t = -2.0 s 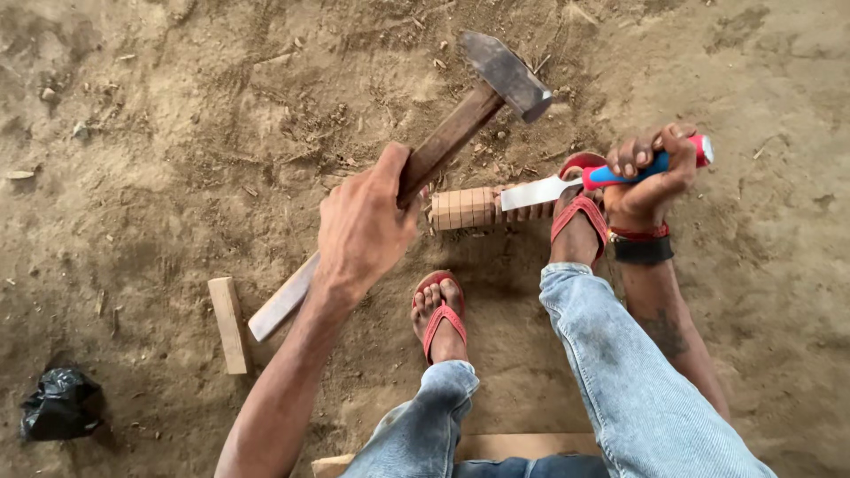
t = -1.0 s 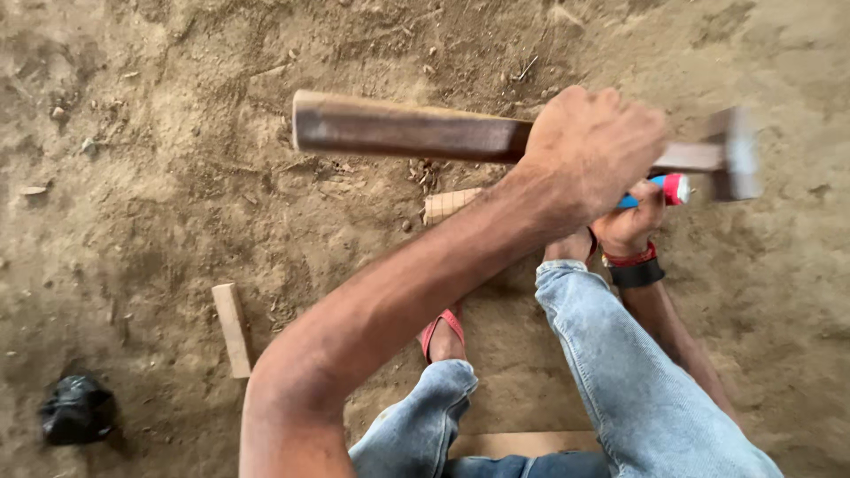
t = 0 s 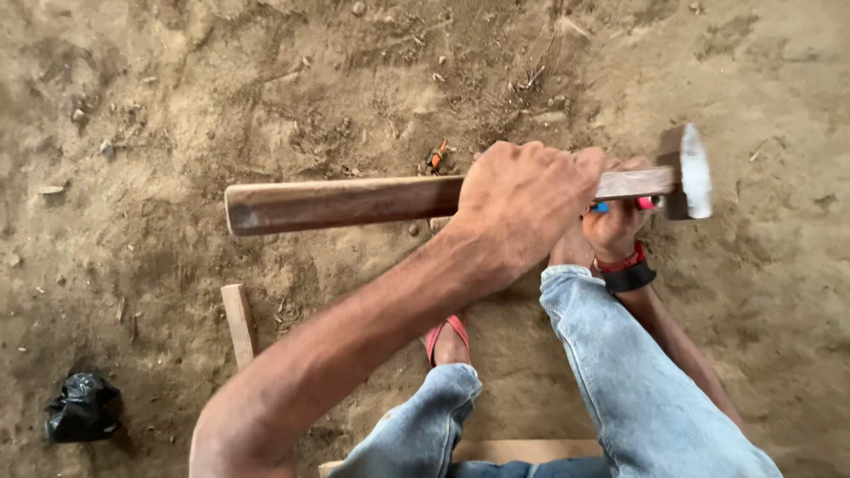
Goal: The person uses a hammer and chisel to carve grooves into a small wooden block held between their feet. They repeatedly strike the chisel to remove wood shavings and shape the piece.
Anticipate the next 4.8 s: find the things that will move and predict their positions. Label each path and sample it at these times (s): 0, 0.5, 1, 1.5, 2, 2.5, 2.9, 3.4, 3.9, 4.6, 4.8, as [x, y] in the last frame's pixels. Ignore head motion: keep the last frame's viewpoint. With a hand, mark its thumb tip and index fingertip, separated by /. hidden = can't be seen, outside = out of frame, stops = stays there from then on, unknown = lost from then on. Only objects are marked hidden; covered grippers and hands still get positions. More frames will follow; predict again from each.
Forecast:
wooden-handled hammer: [505, 193] [543, 208] [472, 232] [462, 229] [389, 204] [348, 251] stops
chisel with red and blue handle: [600, 207] [596, 207] [592, 207] [584, 201] [553, 115] [468, 152] [449, 168] [454, 165] [452, 167] [450, 169] [452, 177]
left hand: [580, 188]/[576, 169] [531, 205]/[532, 183] [508, 220]/[512, 198] [481, 214]/[483, 197] [386, 230]/[369, 206] [367, 265]/[350, 261] [371, 267]/[354, 261] [369, 268]/[352, 262] [377, 266]/[355, 261] stops
right hand: [610, 188]/[612, 173] [583, 186]/[595, 174] [570, 186]/[580, 180] [557, 175]/[551, 181] [571, 75]/[585, 59] [425, 163]/[438, 159] [413, 192]/[431, 182] [417, 184]/[435, 179] [416, 190]/[432, 184] [415, 194]/[435, 184] [419, 201]/[438, 189]

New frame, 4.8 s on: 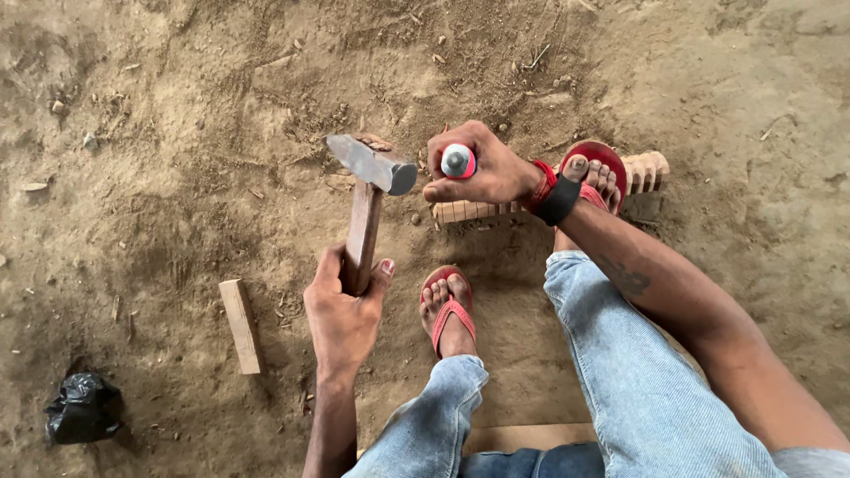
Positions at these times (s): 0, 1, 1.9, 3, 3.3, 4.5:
wooden-handled hammer: [359, 252] [360, 253] [385, 254] [366, 256] stops
chisel with red and blue handle: [461, 169] [463, 160] [460, 176] [576, 138] [578, 145] [611, 191]
grooved wooden block: [551, 190] [551, 190] [551, 190] [571, 182] [576, 190] [576, 195]
left hand: [387, 265]/[362, 256] [385, 267]/[363, 260] [389, 273]/[379, 259] [393, 267]/[376, 258] [395, 266]/[378, 257] [398, 266]/[383, 254]
right hand: [427, 194]/[446, 181] [428, 183]/[447, 175] [443, 213]/[429, 176] [525, 195]/[528, 189] [527, 205]/[530, 198] [685, 153]/[666, 168]

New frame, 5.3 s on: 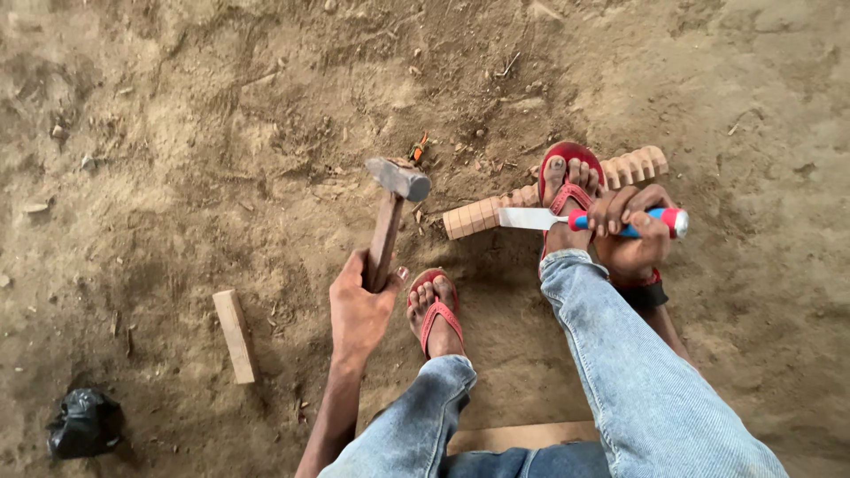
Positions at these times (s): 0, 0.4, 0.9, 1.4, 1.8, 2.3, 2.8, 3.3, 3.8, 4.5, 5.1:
wooden-handled hammer: [380, 255] [392, 252] [717, 157] [684, 166] [724, 165] [659, 172] [588, 192] [448, 224] [403, 210] [403, 210] [427, 172]
chisel with red and blue handle: [586, 220] [588, 201] [579, 196] [572, 192] [569, 201] [579, 203] [590, 205] [538, 212] [584, 164] [578, 160] [577, 152]
left hand: [399, 271]/[384, 263] [410, 263]/[391, 253] [720, 159]/[764, 128] [710, 175]/[725, 157] [799, 165]/[816, 145] [657, 170]/[673, 152] [608, 178]/[611, 172] [463, 215]/[466, 196] [398, 230]/[389, 199] [405, 229]/[393, 209] [445, 174]/[435, 160]
right hand: [640, 214]/[634, 214] [642, 176]/[633, 185] [629, 181]/[627, 187] [616, 180]/[620, 179] [601, 177]/[612, 171] [589, 186]/[605, 173] [580, 206]/[590, 188] [535, 171]/[535, 173] [644, 109]/[633, 130] [637, 106]/[626, 127] [626, 92]/[620, 117]

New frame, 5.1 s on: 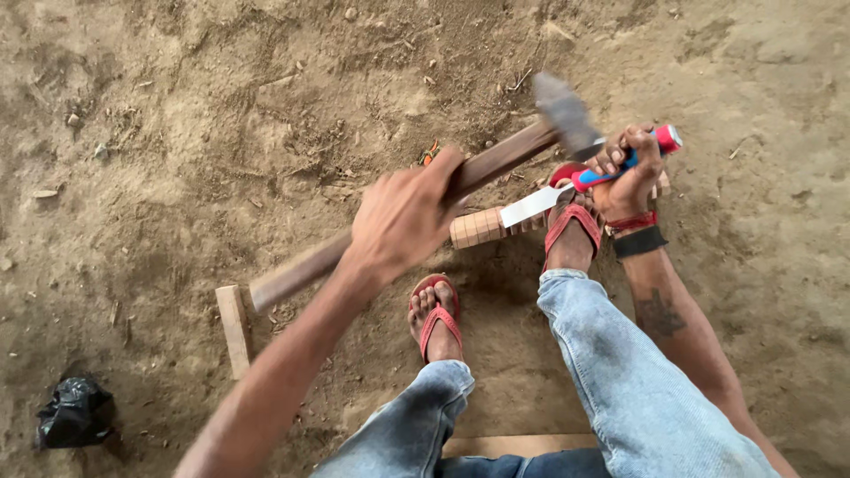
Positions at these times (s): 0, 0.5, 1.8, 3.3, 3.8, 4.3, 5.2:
wooden-handled hammer: [445, 189] [555, 101] [438, 176] [399, 193] [407, 197] [505, 137] [635, 91]
chisel with red and blue handle: [587, 178] [588, 187] [552, 183] [594, 190] [593, 196] [600, 183] [601, 182]
left hand: [462, 191]/[454, 177] [625, 123]/[626, 106] [477, 158]/[476, 155] [403, 200]/[397, 187] [417, 202]/[409, 182] [513, 133]/[515, 126] [614, 123]/[631, 77]
right hand: [637, 124]/[630, 147] [632, 137]/[630, 156] [549, 143]/[551, 160] [647, 142]/[637, 164] [650, 157]/[640, 174] [649, 132]/[648, 155] [626, 136]/[633, 136]

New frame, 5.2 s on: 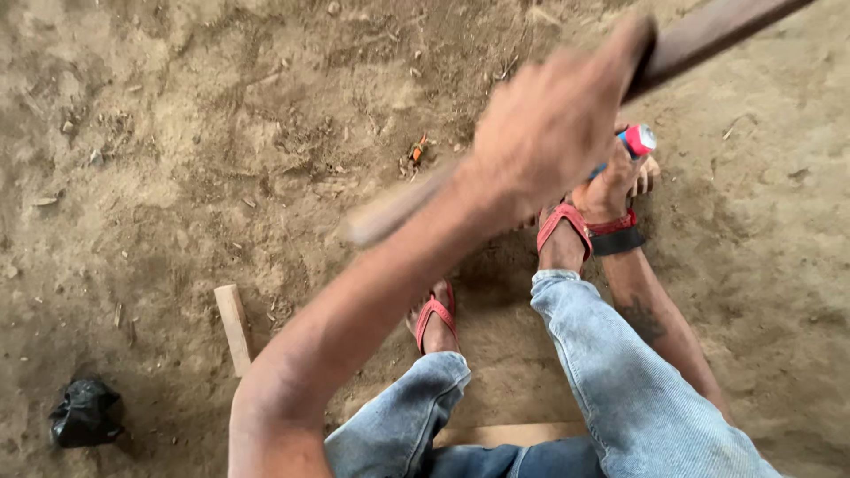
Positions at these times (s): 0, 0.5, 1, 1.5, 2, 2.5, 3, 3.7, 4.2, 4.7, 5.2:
wooden-handled hammer: [611, 86] [481, 171] [447, 173] [434, 187] [385, 165] [390, 188] [456, 189] [451, 205] [426, 182] [478, 180] [557, 208]
chisel with red and blue handle: [588, 174] [563, 181] [543, 181] [532, 181] [591, 161] [567, 189] [559, 203] [554, 197] [563, 206] [561, 222] [572, 224]
left hand: [591, 119]/[606, 72] [550, 148]/[555, 123] [484, 147]/[495, 126] [441, 179]/[449, 164] [379, 186]/[366, 160] [390, 201]/[377, 179] [433, 209]/[438, 187] [486, 191]/[493, 178] [426, 176]/[435, 156] [462, 186]/[469, 169] [559, 237]/[553, 187]
right hand: [611, 127]/[619, 127] [579, 143]/[575, 156] [541, 157]/[538, 157] [531, 149]/[532, 157] [661, 119]/[643, 133] [606, 153]/[608, 166] [574, 183]/[583, 191] [567, 168]/[558, 174] [592, 183]/[597, 194] [577, 219]/[585, 220] [602, 206]/[592, 185]

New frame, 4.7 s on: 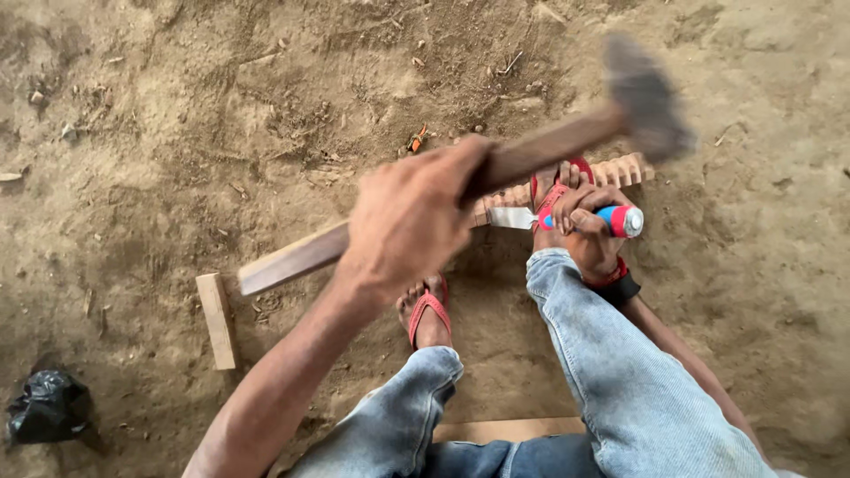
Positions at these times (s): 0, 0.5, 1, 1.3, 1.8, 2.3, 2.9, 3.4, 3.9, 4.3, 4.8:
wooden-handled hammer: [491, 173] [572, 204] [583, 210] [479, 213] [410, 206] [418, 211] [415, 209] [476, 162] [535, 101] [526, 113] [556, 117]
chisel with red and blue handle: [560, 220] [571, 223] [578, 222] [565, 216] [590, 178] [591, 192] [581, 182] [586, 180] [581, 177] [581, 180] [589, 179]
left hand: [475, 178]/[483, 161] [573, 233]/[569, 183] [557, 211]/[571, 193] [511, 205]/[525, 183] [416, 214]/[422, 188] [427, 223]/[431, 183] [429, 217]/[429, 175] [484, 159]/[486, 152] [619, 111]/[614, 94] [607, 122]/[609, 100] [622, 113]/[643, 57]
right hand: [576, 218]/[584, 220] [603, 206]/[592, 186] [592, 215]/[580, 178] [581, 208]/[590, 184] [648, 146]/[638, 159] [649, 150]/[638, 173] [637, 134]/[628, 155] [642, 133]/[631, 153] [625, 128]/[621, 146] [621, 126]/[620, 136] [618, 133]/[610, 129]

